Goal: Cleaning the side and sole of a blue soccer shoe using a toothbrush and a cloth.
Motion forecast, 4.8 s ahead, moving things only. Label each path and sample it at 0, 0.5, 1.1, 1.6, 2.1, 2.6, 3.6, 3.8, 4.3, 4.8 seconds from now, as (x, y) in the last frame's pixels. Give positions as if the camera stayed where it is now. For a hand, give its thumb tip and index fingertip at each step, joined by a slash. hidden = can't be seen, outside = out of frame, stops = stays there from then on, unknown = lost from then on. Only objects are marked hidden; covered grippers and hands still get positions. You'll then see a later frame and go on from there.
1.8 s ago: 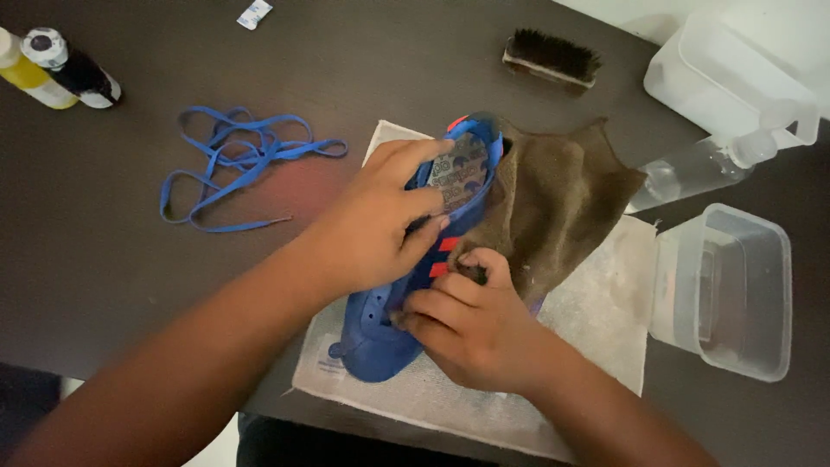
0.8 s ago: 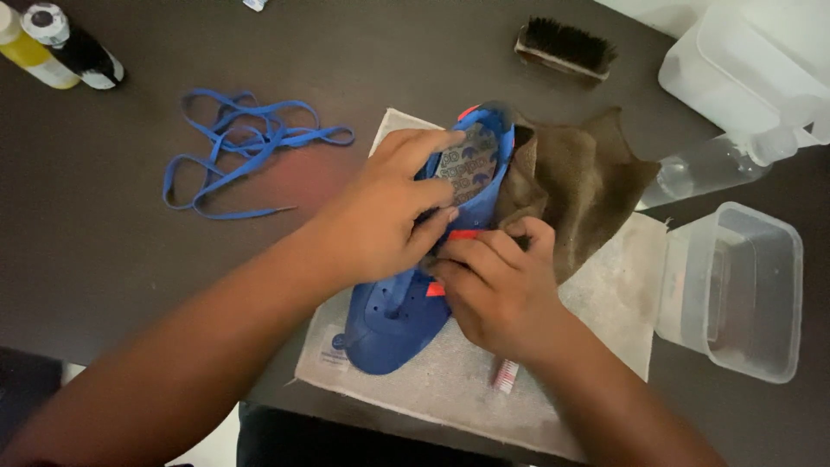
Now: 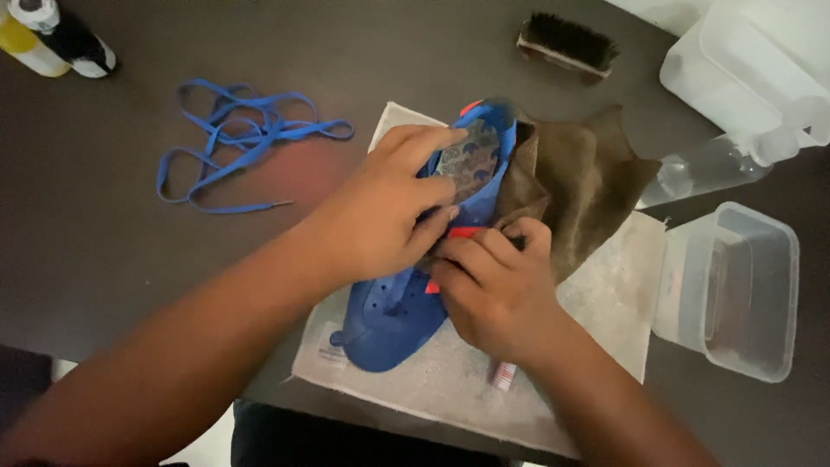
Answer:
brown cloth: (573, 187) (566, 194) (563, 197) (564, 195) (565, 188) (567, 188) (566, 192) (564, 194) stops
right hand: (454, 257)/(437, 269) (433, 294)/(413, 298) (420, 307)/(414, 319) (430, 299)/(414, 300) (445, 268)/(428, 277) (462, 254)/(435, 262) (438, 280)/(419, 289) (432, 287)/(416, 296) (423, 302)/(408, 306) (420, 309)/(403, 315)

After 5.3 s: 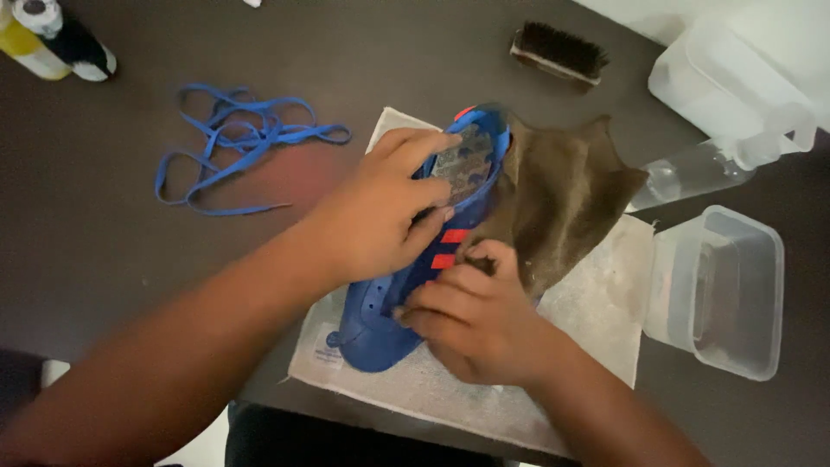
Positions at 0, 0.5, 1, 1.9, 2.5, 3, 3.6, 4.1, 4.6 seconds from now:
brown cloth: (558, 200) (557, 180) (562, 215) (556, 212) (582, 137) (569, 132) stops
pink toothbrush: (492, 373) (492, 373) (533, 376) (529, 290) (572, 178) (590, 165) (499, 297) (463, 291) (522, 250)
blue soccer shoe with orange stripes: (416, 249) (426, 253) (433, 253) (422, 255) (426, 254) (427, 257) (422, 252) stops
left hand: (446, 209)/(428, 216) (455, 221)/(443, 229) (463, 244)/(467, 228) (458, 222)/(449, 234) (460, 215)/(453, 228) (466, 213)/(457, 231) (459, 220)/(448, 238) stops
right hand: (426, 314)/(403, 319) (540, 214)/(544, 205) (529, 348)/(528, 343) (486, 308)/(538, 228) (582, 192)/(598, 155) (562, 204)/(580, 164) (489, 246)/(521, 259) (467, 266)/(496, 247) (531, 221)/(519, 177)

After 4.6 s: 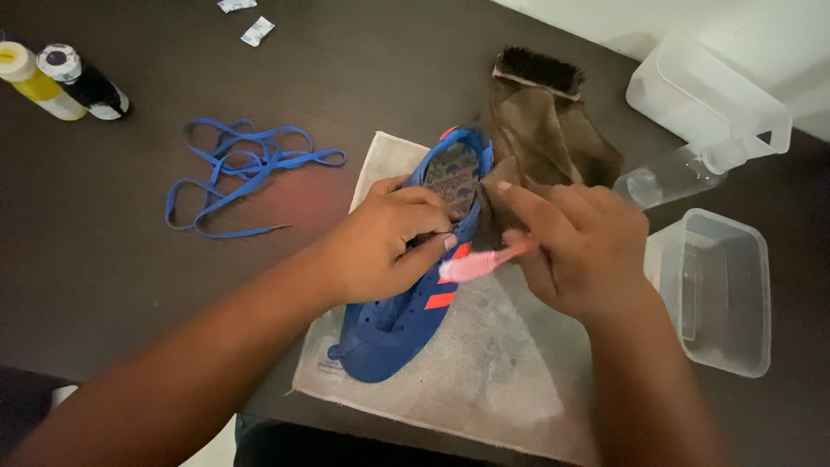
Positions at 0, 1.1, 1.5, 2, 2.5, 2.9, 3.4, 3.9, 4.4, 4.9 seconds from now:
pink toothbrush: (499, 257) (455, 296) (452, 291) (432, 312) (458, 276) (432, 309) (468, 265) (441, 300) (439, 291) (460, 273)
right hand: (517, 232)/(504, 192) (469, 235)/(499, 249) (463, 230)/(499, 253) (459, 253)/(482, 267) (495, 220)/(508, 233) (464, 253)/(481, 258) (507, 206)/(521, 221) (469, 247)/(492, 253) (484, 230)/(498, 248) (499, 218)/(517, 232)

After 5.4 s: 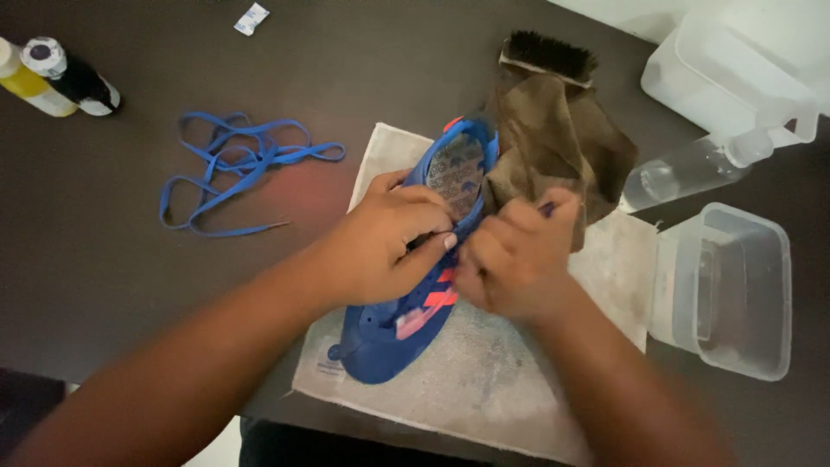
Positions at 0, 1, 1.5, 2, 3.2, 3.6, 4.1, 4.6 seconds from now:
pink toothbrush: (433, 307) (438, 304) (453, 277) (460, 274) (449, 294) (474, 261) (433, 305) (449, 283)
right hand: (464, 251)/(479, 266) (470, 243)/(486, 259) (500, 211)/(511, 235) (493, 211)/(514, 227) (490, 230)/(497, 244) (517, 197)/(537, 220) (467, 242)/(486, 260) (493, 223)/(507, 241)

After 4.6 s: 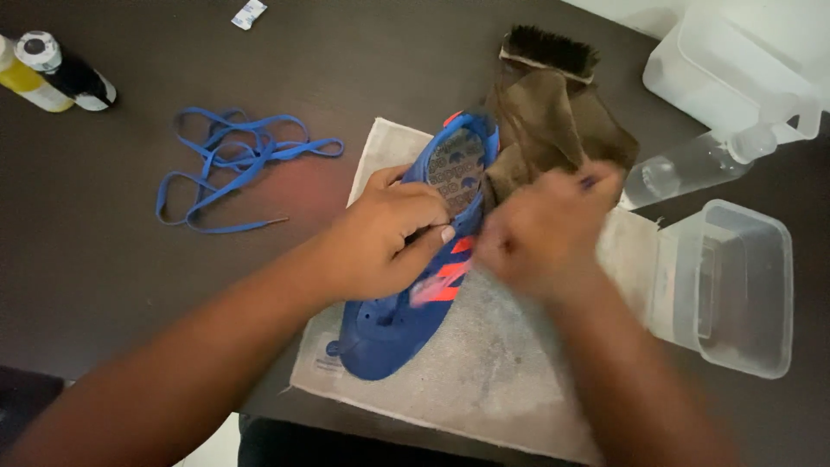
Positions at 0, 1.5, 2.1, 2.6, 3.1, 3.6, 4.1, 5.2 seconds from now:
pink toothbrush: (449, 279) (471, 258) (464, 266) (442, 284) (476, 247) (474, 254) (443, 273) (498, 236)
right hand: (493, 218)/(507, 236) (514, 192)/(527, 214) (503, 206)/(520, 218) (482, 223)/(500, 238) (537, 190)/(546, 203) (538, 193)/(545, 208) (504, 214)/(503, 233) (565, 175)/(578, 204)

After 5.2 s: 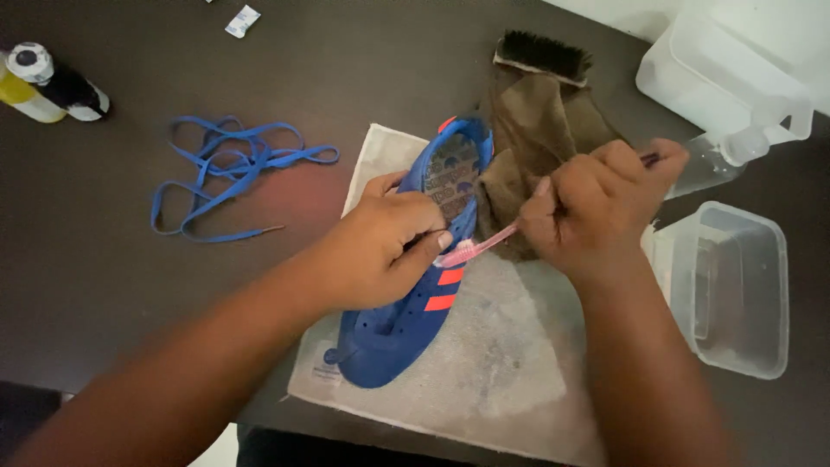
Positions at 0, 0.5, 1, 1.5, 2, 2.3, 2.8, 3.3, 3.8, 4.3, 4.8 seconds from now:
pink toothbrush: (493, 240) (446, 275) (469, 254) (475, 250) (441, 276) (438, 279) (475, 257) (437, 299) (456, 274) (510, 325) (505, 371)
right hand: (558, 179)/(571, 207) (481, 219)/(494, 236) (517, 183)/(536, 216) (520, 186)/(537, 205) (480, 215)/(499, 238) (478, 222)/(487, 243) (524, 192)/(539, 215) (479, 234)/(482, 256) (509, 197)/(524, 235) (532, 250)/(568, 275) (525, 299)/(533, 308)

